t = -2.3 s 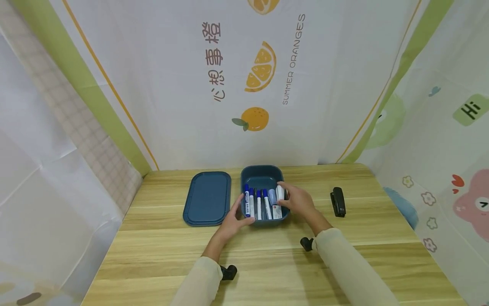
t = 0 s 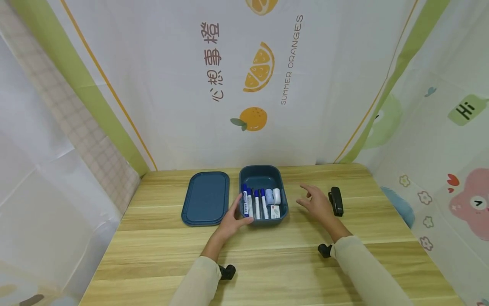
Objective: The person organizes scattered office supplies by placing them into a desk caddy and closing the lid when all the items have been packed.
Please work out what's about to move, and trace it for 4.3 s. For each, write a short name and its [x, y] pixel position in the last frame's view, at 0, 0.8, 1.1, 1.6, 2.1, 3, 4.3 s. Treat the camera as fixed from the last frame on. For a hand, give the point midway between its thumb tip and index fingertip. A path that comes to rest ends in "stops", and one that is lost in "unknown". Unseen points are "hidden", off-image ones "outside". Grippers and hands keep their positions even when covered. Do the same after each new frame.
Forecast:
black stapler: [336, 201] [336, 201] [336, 201] [336, 200] [336, 200] [334, 198] [305, 183]
right hand: [295, 193] [314, 197] [320, 198] [326, 199] [333, 203] [334, 201] [307, 186]

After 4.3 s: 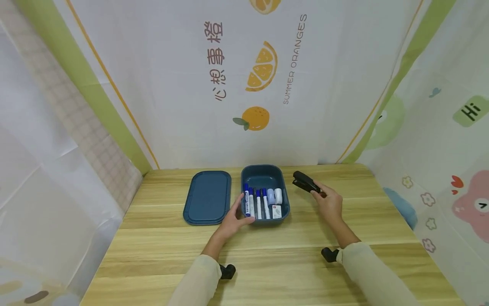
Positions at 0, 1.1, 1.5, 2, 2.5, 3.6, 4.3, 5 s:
black stapler: [307, 184] [277, 183] [274, 183] [272, 183] [268, 182] [263, 182] stops
right hand: [309, 186] [277, 184] [274, 184] [271, 182] [270, 181] [269, 184] [270, 186] [275, 190]

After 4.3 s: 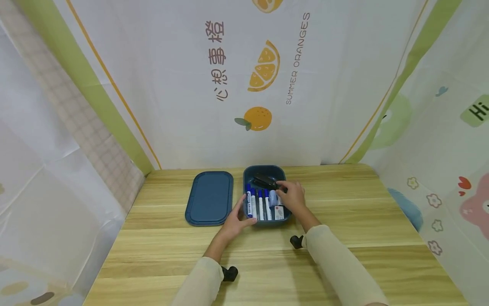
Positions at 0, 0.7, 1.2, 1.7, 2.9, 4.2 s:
left hand: [246, 206] [247, 206] [246, 207] [245, 209] [238, 220] [216, 225]
right hand: [273, 187] [278, 191] [286, 194] [290, 201] [293, 215] [275, 234]

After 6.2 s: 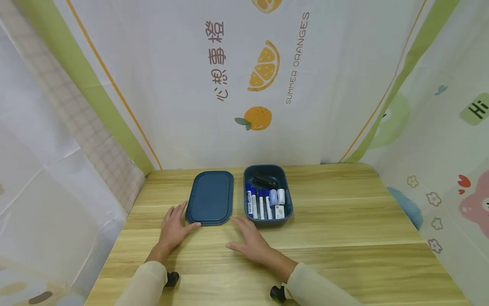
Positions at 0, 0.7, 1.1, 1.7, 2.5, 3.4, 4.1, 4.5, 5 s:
dark blue plastic lid: [210, 198] [210, 198] [211, 198] [208, 202] [208, 211] [204, 208] [207, 197] [213, 195] [227, 188]
left hand: [189, 213] [193, 213] [195, 213] [190, 211] [189, 217] [185, 214] [188, 202] [194, 199] [206, 193]
right hand: [224, 231] [216, 216] [217, 211] [221, 210] [221, 216] [216, 213] [224, 201] [231, 199] [243, 195]

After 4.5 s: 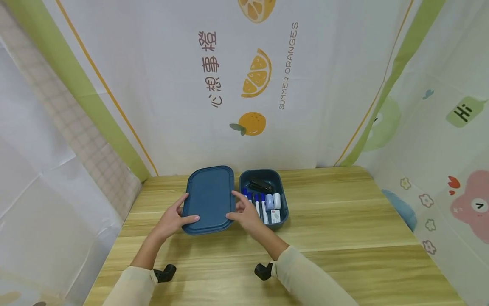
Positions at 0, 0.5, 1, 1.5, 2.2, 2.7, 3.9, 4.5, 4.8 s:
dark blue plastic lid: [209, 200] [222, 192] [231, 191] [237, 191] [247, 190] [251, 189] [259, 183] [262, 183] [258, 185]
left hand: [189, 204] [201, 197] [211, 195] [217, 195] [227, 195] [231, 195] [230, 180] [235, 170] [237, 164]
right hand: [226, 203] [238, 199] [248, 197] [255, 197] [266, 195] [270, 194] [268, 183] [266, 182] [264, 183]

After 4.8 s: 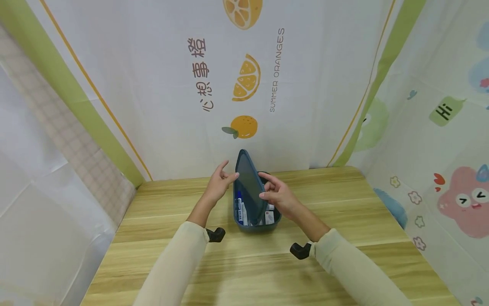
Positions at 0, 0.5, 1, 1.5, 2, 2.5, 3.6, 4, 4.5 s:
left hand: [229, 167] [234, 159] [237, 154] [237, 156] [236, 159] [231, 162] [222, 168] [218, 169] [217, 171]
right hand: [256, 184] [253, 185] [248, 186] [244, 188] [241, 192] [240, 196] [258, 193] [264, 194] [265, 195]

